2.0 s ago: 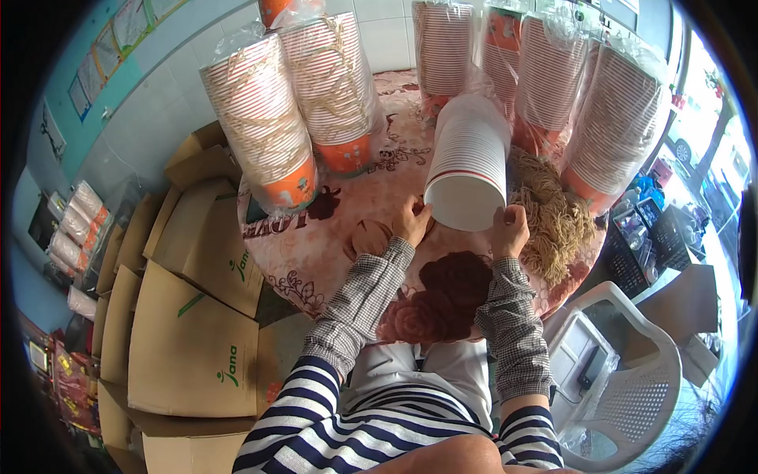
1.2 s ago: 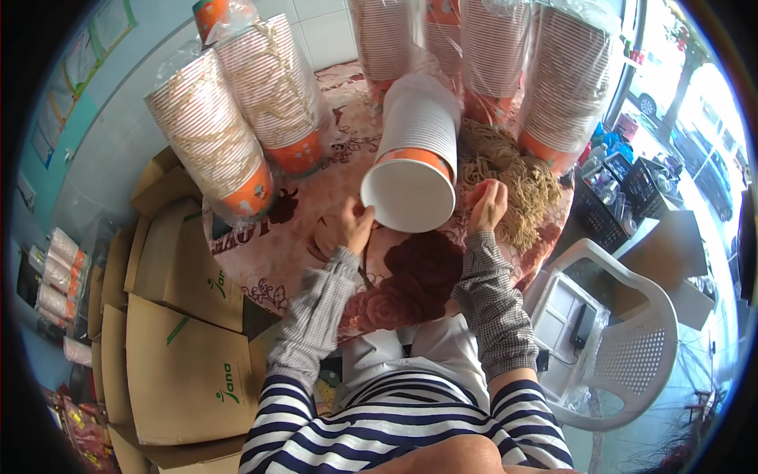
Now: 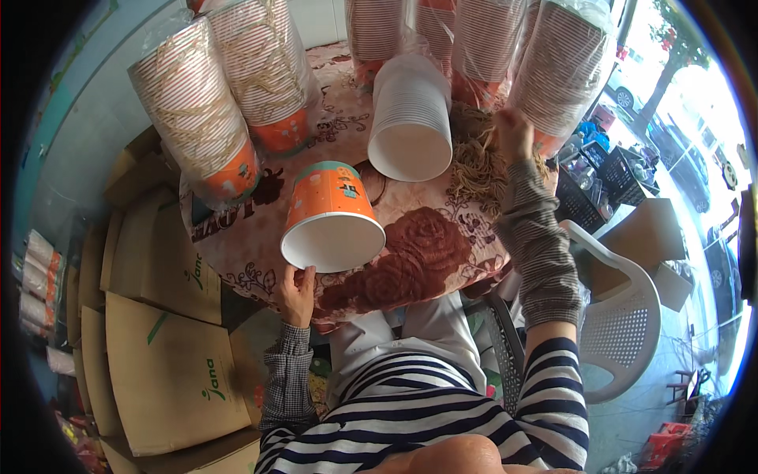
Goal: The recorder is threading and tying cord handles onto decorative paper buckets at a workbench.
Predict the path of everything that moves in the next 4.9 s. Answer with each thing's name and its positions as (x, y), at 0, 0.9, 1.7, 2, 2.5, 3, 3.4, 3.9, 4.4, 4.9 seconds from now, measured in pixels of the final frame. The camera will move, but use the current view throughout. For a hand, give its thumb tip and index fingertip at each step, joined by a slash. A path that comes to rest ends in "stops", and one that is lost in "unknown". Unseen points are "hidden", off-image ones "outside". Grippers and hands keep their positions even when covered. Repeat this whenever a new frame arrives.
piece of tan twine: hidden hidden (454, 246) (428, 264) (431, 255) (419, 251) (422, 262) (416, 272) (419, 272) (427, 265)
left hand: (312, 265)/(303, 259) (379, 306)/(373, 277) (340, 307)/(351, 306) (399, 295)/(392, 265) (419, 273)/(413, 240) (383, 281)/(388, 278) (382, 291)/(383, 283) (354, 300)/(359, 301) (370, 301)/(368, 303) (373, 296)/(371, 293)
right hand: (499, 112)/(497, 115) (372, 320)/(365, 313) (463, 206)/(461, 198) (454, 239)/(452, 231) (440, 234)/(437, 228) (471, 204)/(467, 196) (394, 293)/(383, 270) (386, 305)/(384, 299) (386, 308)/(384, 303) (390, 296)/(386, 292)

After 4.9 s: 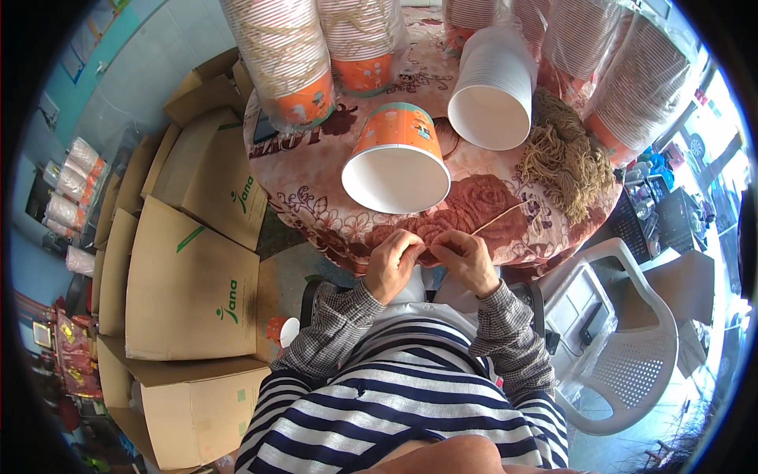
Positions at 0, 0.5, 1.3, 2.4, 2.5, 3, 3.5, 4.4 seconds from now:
orange decorated paper bucket: (397, 159) (369, 157) (382, 171) (383, 171) (387, 175) (395, 169) (392, 173) (387, 171)
piece of tan twine: (481, 229) (468, 217) (469, 216) (477, 214) (473, 214) (482, 211) (472, 216) (467, 218)
left hand: (420, 246)/(419, 242) (395, 217)/(382, 189) (369, 214)/(373, 201) (384, 228)/(398, 207) (390, 236)/(397, 214) (400, 238)/(398, 218) (391, 238)/(392, 223) (396, 235)/(397, 221)
right hand: (436, 250)/(433, 245) (410, 223)/(410, 221) (422, 219)/(422, 216) (431, 216)/(434, 209) (422, 224)/(425, 216) (436, 208)/(438, 196) (425, 219)/(426, 211) (414, 228)/(419, 220)

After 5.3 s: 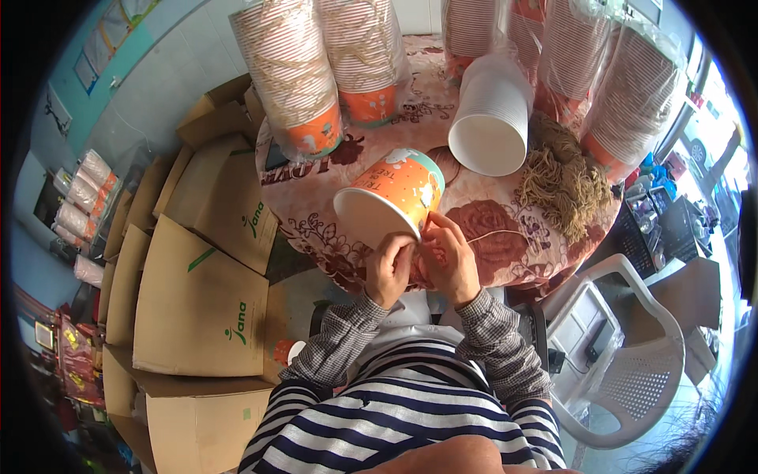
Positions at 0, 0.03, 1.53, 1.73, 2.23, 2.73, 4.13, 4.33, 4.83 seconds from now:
piece of tan twine: (476, 239) (478, 238) (486, 244) (475, 234) (460, 232) (452, 231) (446, 234) stops
left hand: (409, 245)/(412, 239) (413, 247)/(415, 241) (437, 231)/(436, 227) (436, 229)/(437, 223) (444, 233)/(446, 222) (436, 232)/(437, 227) (427, 234)/(431, 233) (425, 234)/(424, 232) (411, 236)/(411, 221)
right hand: (423, 246)/(427, 234) (425, 244)/(429, 231) (458, 237)/(454, 231) (468, 234)/(466, 232) (455, 239)/(455, 231) (448, 237)/(442, 231) (448, 238)/(450, 232) (450, 237)/(448, 235) (456, 242)/(459, 242)

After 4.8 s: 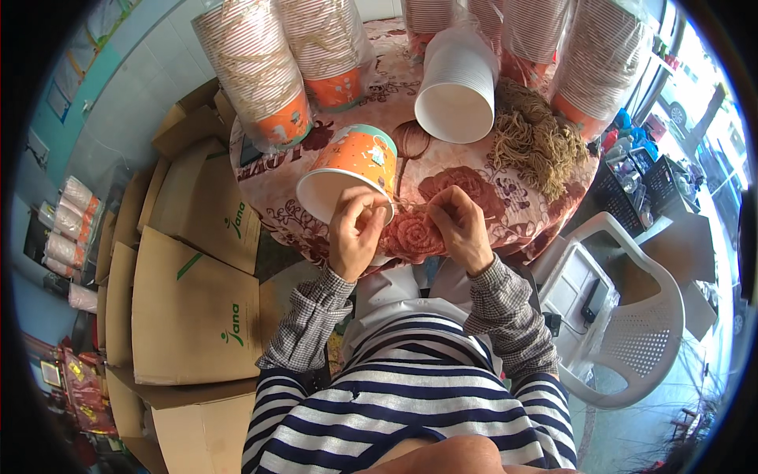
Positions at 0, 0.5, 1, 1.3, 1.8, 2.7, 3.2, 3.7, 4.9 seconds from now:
piece of tan twine: (417, 205) (422, 210) (444, 192) (468, 198) (470, 201) (446, 173) (397, 214) stops
left hand: (386, 208)/(384, 193) (397, 213)/(405, 207) (381, 192)/(384, 185) (401, 176)/(405, 168) (404, 186)/(407, 180) (432, 184)/(441, 190) (385, 274)/(382, 268) (378, 271)/(372, 270) (372, 265)/(371, 261)
right hand: (432, 209)/(435, 209) (432, 219)/(433, 200) (493, 193)/(494, 178) (415, 185)/(413, 167) (417, 193)/(419, 191) (468, 193)/(458, 193) (389, 278)/(382, 258) (382, 280)/(380, 272) (386, 273)/(388, 268)

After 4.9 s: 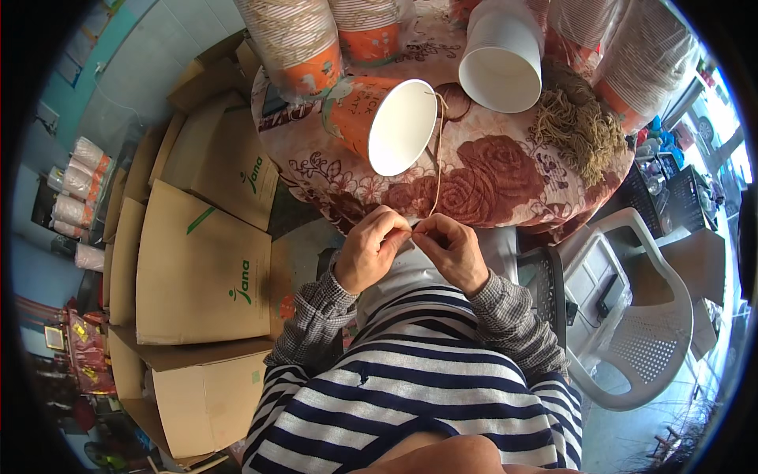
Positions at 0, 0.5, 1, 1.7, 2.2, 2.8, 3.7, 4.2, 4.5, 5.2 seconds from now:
orange decorated paper bucket: (381, 122) (371, 101) (444, 151) (436, 140) stops
piece of tan twine: (438, 175) (440, 170) (484, 150) (459, 151) (458, 149) (446, 140) (447, 147) (444, 144) (447, 145) (454, 123)
left hand: (405, 228)/(405, 222) (381, 140)/(375, 132) (451, 185)/(460, 174) (450, 171)/(462, 152) (451, 170)/(462, 154) (453, 171)/(463, 155) (454, 172)/(463, 163) (454, 172)/(463, 162) (455, 174)/(461, 165) (444, 144)/(442, 138)
right hand: (418, 237)/(421, 232) (469, 196)/(472, 194) (472, 196)/(476, 190) (452, 222)/(457, 214) (455, 217)/(459, 210) (460, 207)/(466, 200) (471, 188)/(479, 187) (467, 188)/(475, 186) (464, 183)/(471, 180) (465, 153)/(463, 140)

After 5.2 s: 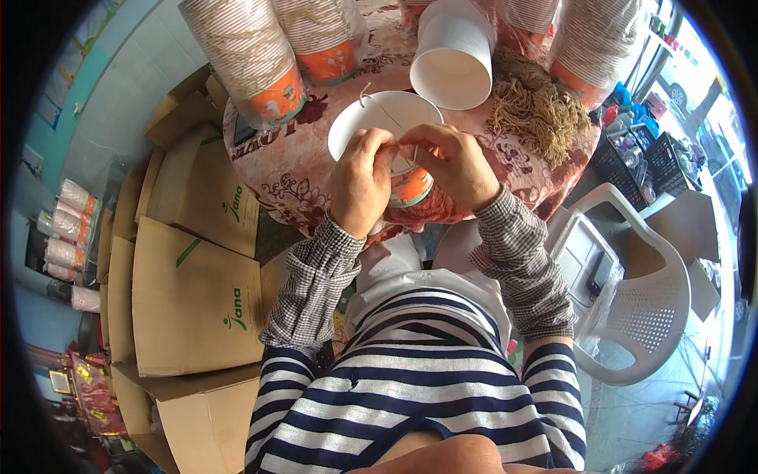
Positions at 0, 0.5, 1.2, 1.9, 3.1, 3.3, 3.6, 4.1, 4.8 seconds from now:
piece of tan twine: (400, 127) (408, 135) (397, 129) (407, 155) (386, 133) (387, 134) (393, 134) (399, 132) (393, 135)
left hand: (394, 149)/(391, 143) (399, 155)/(391, 130) (421, 163)/(412, 155) (407, 159)/(410, 160) (415, 173)/(408, 151) (412, 171)/(406, 150) (400, 163)/(396, 154) (401, 165)/(404, 159) (394, 157)/(407, 162)
right hand: (415, 153)/(412, 142) (412, 142)/(406, 135) (411, 135)/(421, 144) (431, 152)/(429, 137) (409, 169)/(414, 158) (416, 162)/(415, 158) (416, 169)/(411, 161) (419, 167)/(418, 158) (410, 174)/(406, 161)

